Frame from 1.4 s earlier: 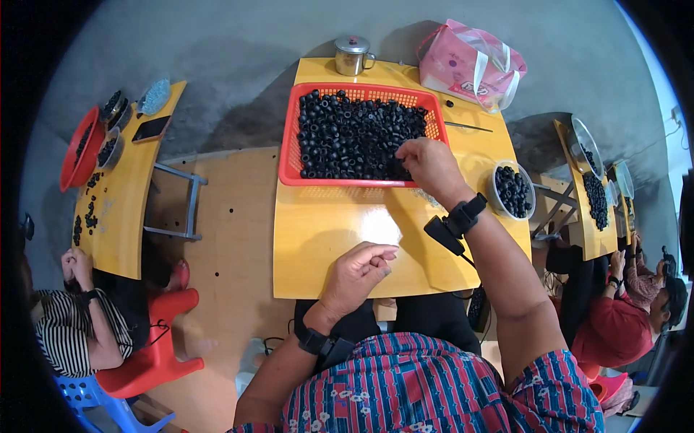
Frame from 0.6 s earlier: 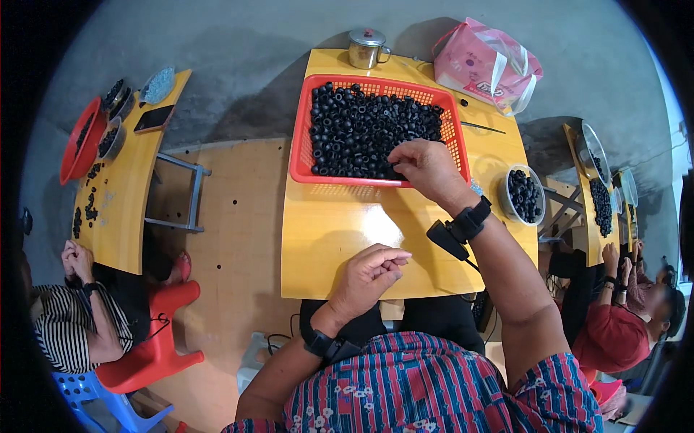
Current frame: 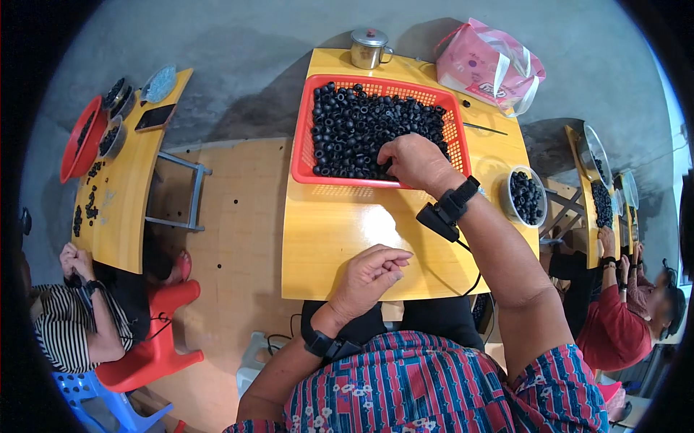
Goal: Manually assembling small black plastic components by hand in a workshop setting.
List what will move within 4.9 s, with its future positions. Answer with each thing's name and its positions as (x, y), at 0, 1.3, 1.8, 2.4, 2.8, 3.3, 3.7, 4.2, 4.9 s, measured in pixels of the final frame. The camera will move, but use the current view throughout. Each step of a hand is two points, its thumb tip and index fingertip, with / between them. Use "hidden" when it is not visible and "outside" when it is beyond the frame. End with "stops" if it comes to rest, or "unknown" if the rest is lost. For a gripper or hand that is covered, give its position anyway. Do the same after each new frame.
small round black plastic part: hidden (406, 252) (416, 272) (412, 272) (404, 258) (393, 249) stops
left hand: (398, 273)/(407, 258) (391, 256)/(405, 245) (403, 270)/(413, 266) (400, 270)/(408, 267) (403, 263)/(403, 256) (393, 253)/(393, 246) stops
right hand: (399, 169)/(385, 162) (410, 264)/(410, 254) (420, 283)/(419, 267) (420, 281)/(413, 271) (425, 265)/(422, 254) (477, 228)/(478, 226) (477, 225)/(478, 223) (479, 231)/(476, 232) (479, 221)/(481, 219)

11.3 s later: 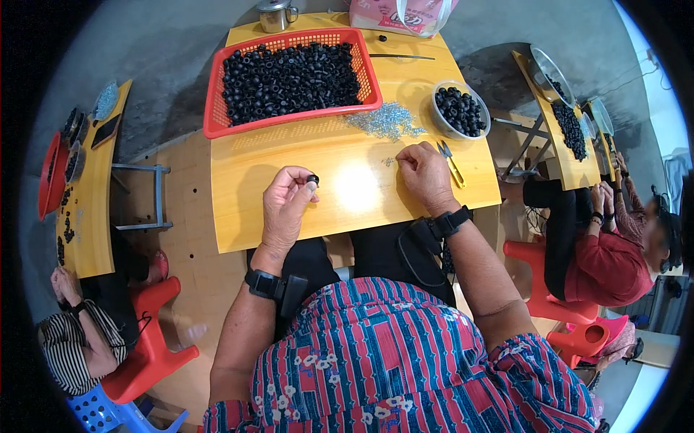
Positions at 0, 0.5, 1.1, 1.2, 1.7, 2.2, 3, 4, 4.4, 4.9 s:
small round black plastic part: hidden (312, 179) (313, 179) (313, 179) (314, 176) (329, 175) (351, 174) hidden hidden (342, 174)
small tangle of silver wire springs: (388, 161) (385, 162) (379, 164) (379, 165) (384, 161) (382, 158) (373, 162) (371, 163) stops
right hand: (406, 162)/(402, 160) (401, 162)/(397, 160) (394, 164)/(390, 162) (394, 163)/(390, 162) (396, 161)/(395, 159) (390, 162)/(392, 154) (380, 164)/(375, 160) (380, 164)/(378, 165) stops

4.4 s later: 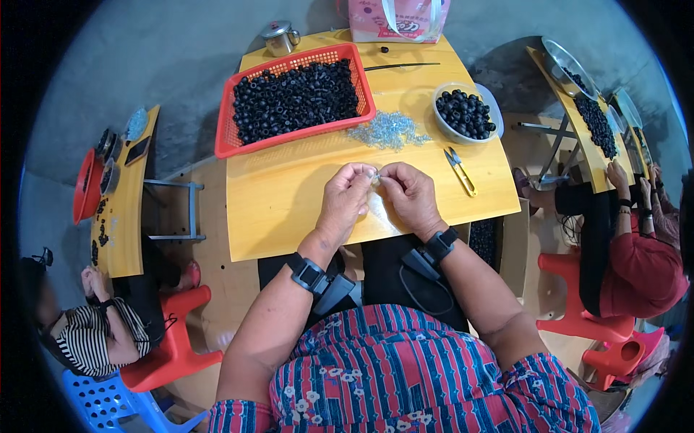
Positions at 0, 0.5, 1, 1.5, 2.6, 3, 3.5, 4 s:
small round black plastic part: hidden (347, 187) (346, 189) (346, 188) (344, 187) (335, 198) hidden hidden
small tangle of silver wire springs: (376, 178) (373, 179) (379, 177) (377, 175) (387, 170) (371, 167) (346, 163) (346, 163)
left hand: (369, 172)/(374, 174) (371, 179)/(373, 181) (372, 182)/(374, 181) (372, 183)/(372, 181) (364, 173)/(369, 172) (353, 187)/(355, 181) (326, 193)/(327, 186) (320, 194)/(321, 188)
right hand: (384, 180)/(383, 178) (385, 177)/(384, 176) (385, 178)/(382, 175) (382, 181)/(380, 175) (394, 173)/(391, 170) (403, 171)/(395, 161) (403, 176)/(401, 170) (372, 160)/(366, 153)

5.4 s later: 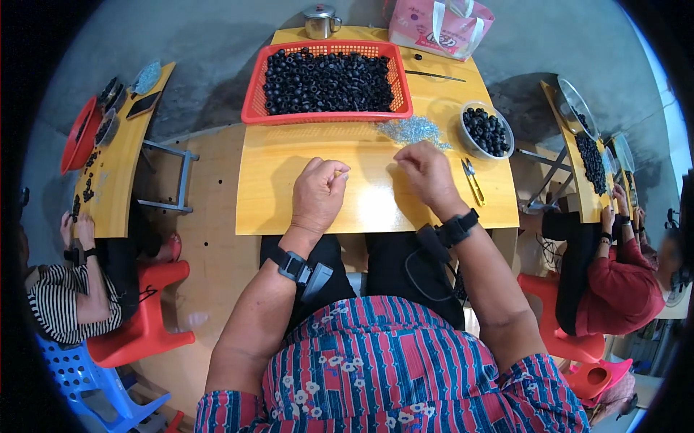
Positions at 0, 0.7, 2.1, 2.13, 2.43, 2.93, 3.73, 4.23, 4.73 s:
small tangle of silver wire springs: (396, 150) (396, 150) (402, 172) (402, 172) (402, 175) (404, 175) (391, 181) (380, 176) (381, 176)
left hand: (343, 178)/(344, 172) (341, 178)/(343, 172) (341, 177)/(344, 172) (341, 177)/(344, 172) (341, 180)/(342, 174) (342, 177)/(344, 173) (372, 190)/(377, 180) (369, 182)/(367, 177) (366, 179)/(366, 174)
right hand: (405, 159)/(403, 156) (425, 169)/(424, 164) (411, 175)/(407, 171) (410, 176)/(407, 171) (410, 177)/(403, 172) (407, 178)/(406, 175) (389, 184)/(388, 182) (374, 183)/(372, 189) (380, 179)/(377, 187)

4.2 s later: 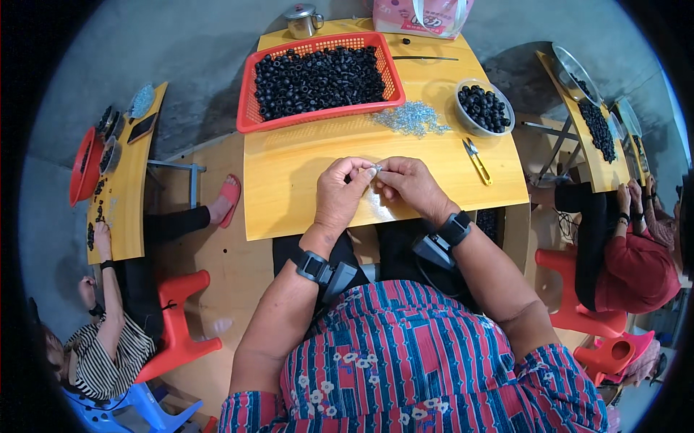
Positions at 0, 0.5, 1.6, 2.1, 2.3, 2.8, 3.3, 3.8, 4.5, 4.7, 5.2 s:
small tangle of silver wire springs: (376, 168) (377, 166) (430, 135) (424, 142) (425, 147) (422, 151) hidden hidden (365, 166) (350, 172) (349, 176)
left hand: (371, 173)/(369, 169) (368, 171)/(368, 166) (334, 181)/(335, 172) (337, 182)/(338, 173) (336, 182)/(338, 173) (336, 184)/(337, 172) (323, 180)/(325, 173) (325, 173)/(341, 168) (324, 171)/(338, 168) (330, 173)/(342, 169) (336, 178)/(342, 171)
right hand: (376, 173)/(375, 180) (381, 169)/(380, 178) (434, 140)/(433, 137) (431, 147)/(430, 142) (433, 150)/(432, 145) (431, 153)/(429, 150) (426, 157)/(431, 155) (413, 167)/(417, 161) (372, 163)/(370, 161) (356, 170)/(352, 167) (354, 173)/(350, 170)

